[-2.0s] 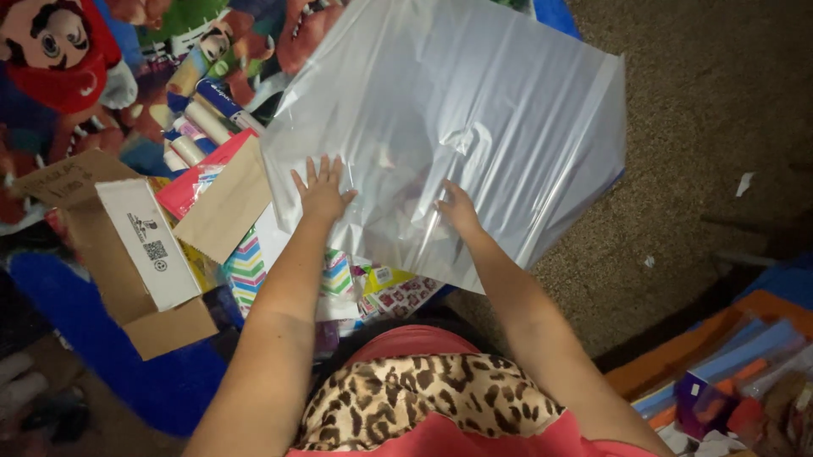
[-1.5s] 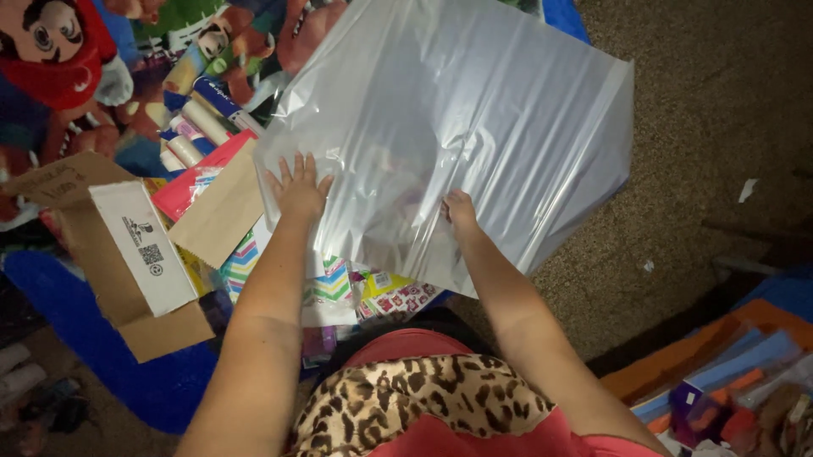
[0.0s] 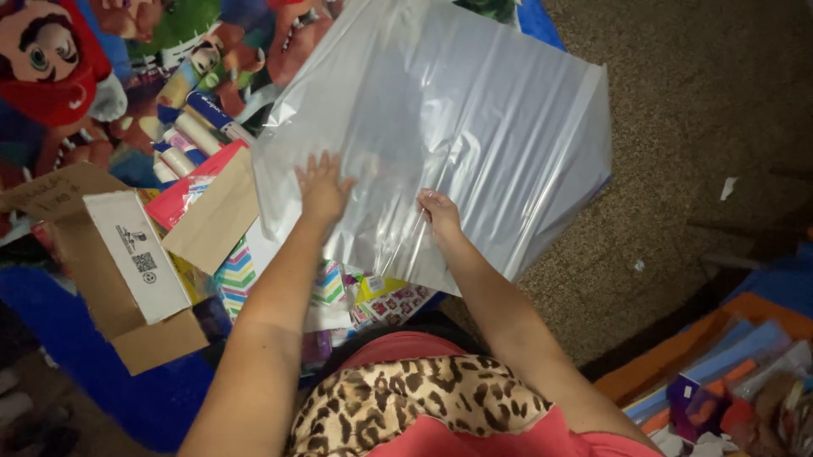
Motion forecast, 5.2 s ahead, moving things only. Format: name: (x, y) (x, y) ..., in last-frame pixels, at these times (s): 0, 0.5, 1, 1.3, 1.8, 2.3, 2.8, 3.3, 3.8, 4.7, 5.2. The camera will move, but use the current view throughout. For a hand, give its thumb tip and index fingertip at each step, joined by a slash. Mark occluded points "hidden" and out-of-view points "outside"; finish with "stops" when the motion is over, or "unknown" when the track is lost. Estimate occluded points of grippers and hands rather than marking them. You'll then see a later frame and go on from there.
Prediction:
stack of translucent plastic sheets: (432, 142) (433, 146) (443, 151) (456, 153) (493, 177) (529, 202) (544, 206) stops
single clear plastic sheet: hidden hidden hidden hidden hidden (554, 261) (607, 293) (664, 336) (665, 323) (655, 299) (641, 293)
left hand: (353, 178)/(337, 157) (419, 204)/(426, 180) (424, 190)/(433, 168) (432, 179)/(439, 157) (513, 155)/(537, 177) (553, 177)/(564, 195) (588, 198)/(610, 192) (668, 294)/(680, 275) (625, 245)/(625, 231) (573, 156)/(571, 149) (617, 130)/(612, 123)
right hand: (421, 196)/(424, 191) (425, 186)/(431, 180) (450, 186)/(453, 178) (468, 186)/(471, 177) (509, 191)/(511, 179) (576, 227)/(576, 216) (687, 267)/(682, 253) (702, 288)/(703, 279) (769, 319)/(770, 312) outside (768, 383)/(763, 377)

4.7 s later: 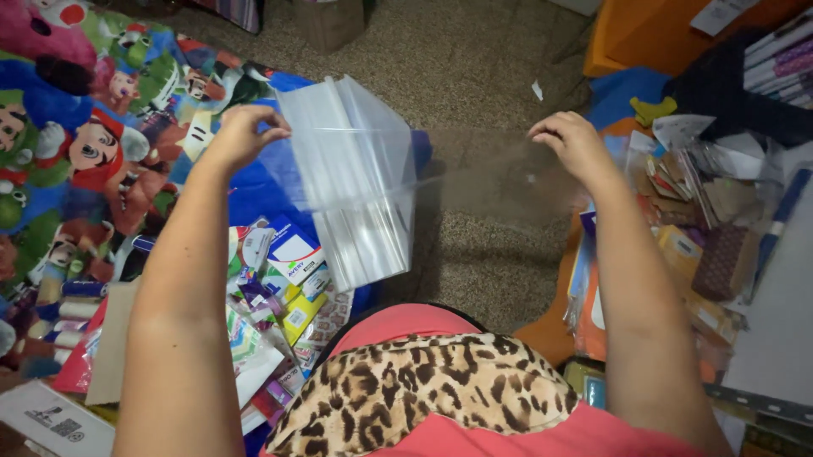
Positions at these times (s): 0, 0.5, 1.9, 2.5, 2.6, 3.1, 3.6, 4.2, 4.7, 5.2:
single clear plastic sheet: (419, 175) (418, 180) (431, 167) (426, 200) (424, 204) (426, 218) (427, 218) stops
left hand: (291, 134)/(287, 131) (277, 99)/(271, 98) (225, 93)/(242, 86) (244, 156)/(252, 149) (244, 155)/(250, 152) (241, 155)/(241, 142) (244, 160)/(228, 157) (236, 159)/(226, 146) (250, 169)/(254, 154) (254, 165)/(258, 156)
right hand: (531, 138)/(532, 136) (566, 173)/(565, 173) (647, 190)/(639, 172) (618, 217)/(611, 207) (619, 217)/(617, 213) (622, 221)/(634, 212) (628, 222)/(640, 219) (627, 220)/(646, 215) (617, 234)/(619, 225) (616, 234)/(616, 226)

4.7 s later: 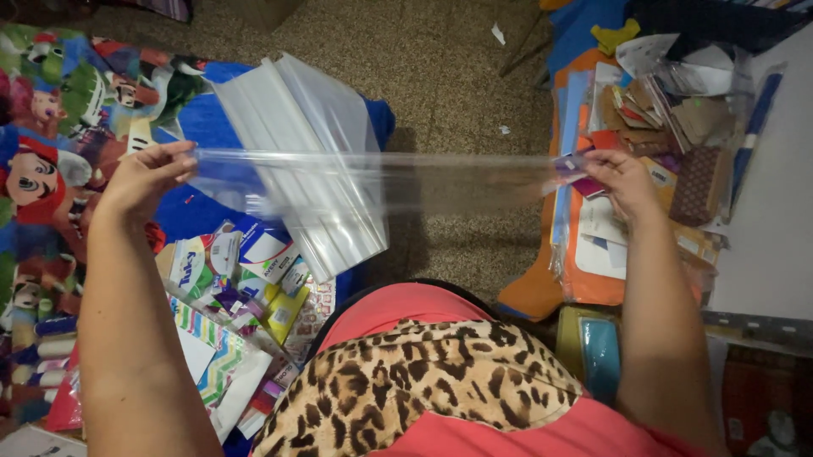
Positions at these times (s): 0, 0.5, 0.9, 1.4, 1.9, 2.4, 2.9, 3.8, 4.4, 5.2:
single clear plastic sheet: (391, 178) (394, 179) (391, 177) (389, 174) (390, 178) (392, 176) (394, 180) (401, 185) (399, 190) (407, 207)
left hand: (191, 164)/(192, 147) (194, 159)/(197, 148) (178, 140)/(178, 145) (190, 156)/(188, 135) (187, 149)/(189, 148) (204, 160)/(203, 144) (193, 149)/(207, 146) (256, 189)/(223, 171) (249, 166)/(239, 153) (286, 195)/(269, 174)
right hand: (587, 166)/(588, 156) (586, 166)/(586, 158) (593, 156)/(596, 156) (585, 169)/(587, 152) (588, 163)/(591, 160) (585, 169)/(584, 162) (581, 176)/(578, 166) (548, 200)/(573, 194) (551, 211)/(571, 205) (532, 238)/(555, 227)

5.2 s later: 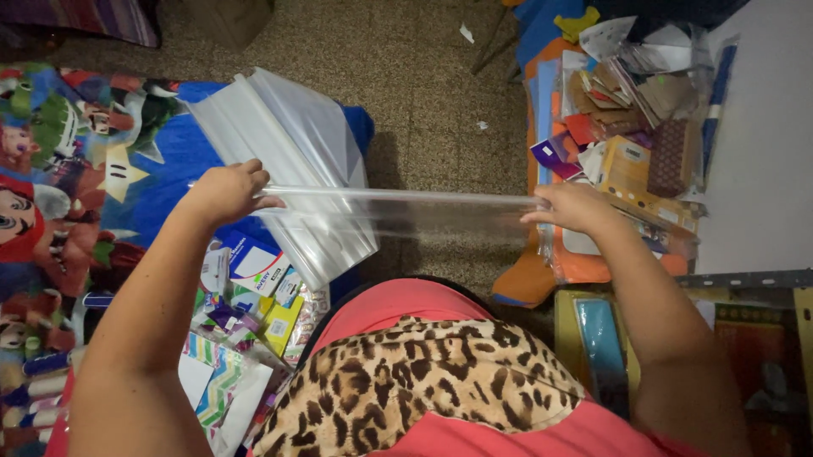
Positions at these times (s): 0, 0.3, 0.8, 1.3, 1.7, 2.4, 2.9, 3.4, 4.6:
left hand: (279, 204)/(261, 185) (290, 200)/(273, 182) (358, 208)/(345, 193) (391, 224)/(385, 199) (400, 212)/(388, 203) (411, 220)/(402, 196) (416, 209)/(405, 197) (413, 219)/(405, 203) (416, 210)/(407, 193)
right hand: (525, 222)/(545, 210) (507, 222)/(526, 208) (471, 219)/(487, 209) (437, 230)/(452, 218) (437, 221)/(448, 212) (437, 220)/(450, 210) (431, 222)/(440, 203) (429, 224)/(438, 206) (429, 218)/(445, 208)

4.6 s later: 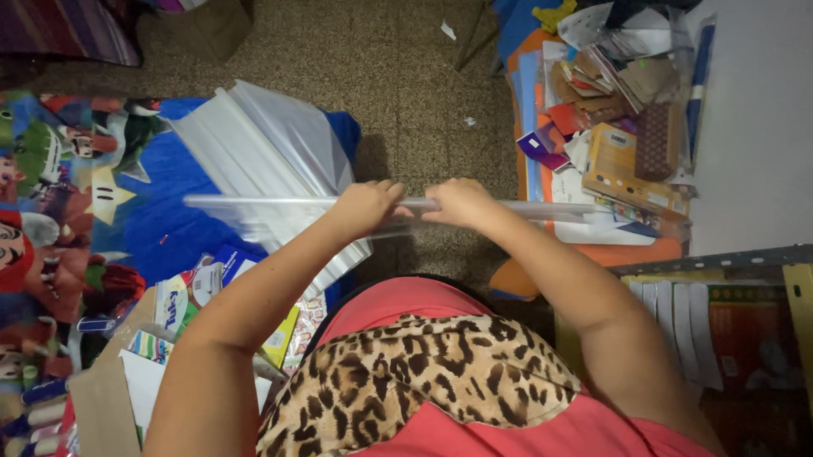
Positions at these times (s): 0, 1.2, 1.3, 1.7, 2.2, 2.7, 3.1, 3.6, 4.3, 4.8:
left hand: (405, 213)/(395, 197) (411, 212)/(401, 202) (414, 219)/(403, 204) (416, 219)/(406, 209) (417, 218)/(404, 201) (419, 218)/(409, 207) (419, 215)/(406, 192) stops
right hand: (420, 220)/(435, 210) (424, 217)/(433, 202) (426, 218)/(433, 206) (428, 220)/(430, 206) (429, 216)/(433, 201) (431, 215)/(429, 196) (436, 210)/(432, 193) (426, 222)/(433, 209) (430, 212)/(436, 195) (434, 213)/(438, 201)

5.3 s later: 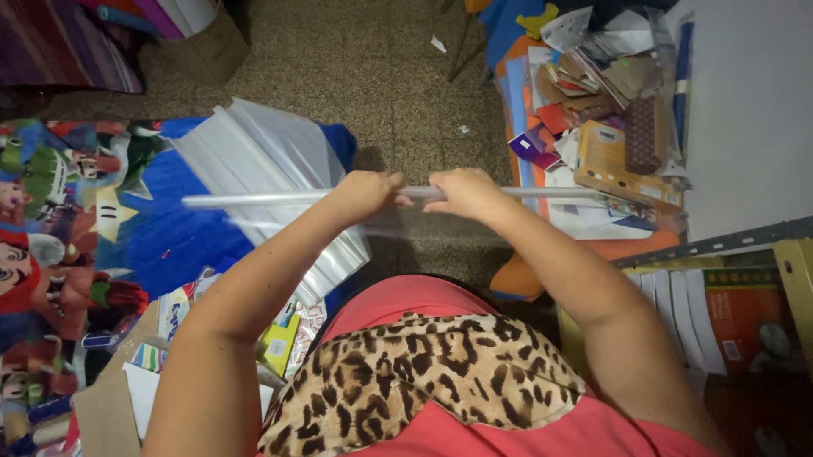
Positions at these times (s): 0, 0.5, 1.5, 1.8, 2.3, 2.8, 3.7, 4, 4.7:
left hand: (406, 204)/(396, 187) (404, 210)/(392, 189) (409, 217)/(396, 198) (412, 215)/(395, 205) (417, 211)/(401, 203) (413, 215)/(397, 204) (407, 212)/(395, 196) (408, 211)/(395, 192) (411, 215)/(400, 196)

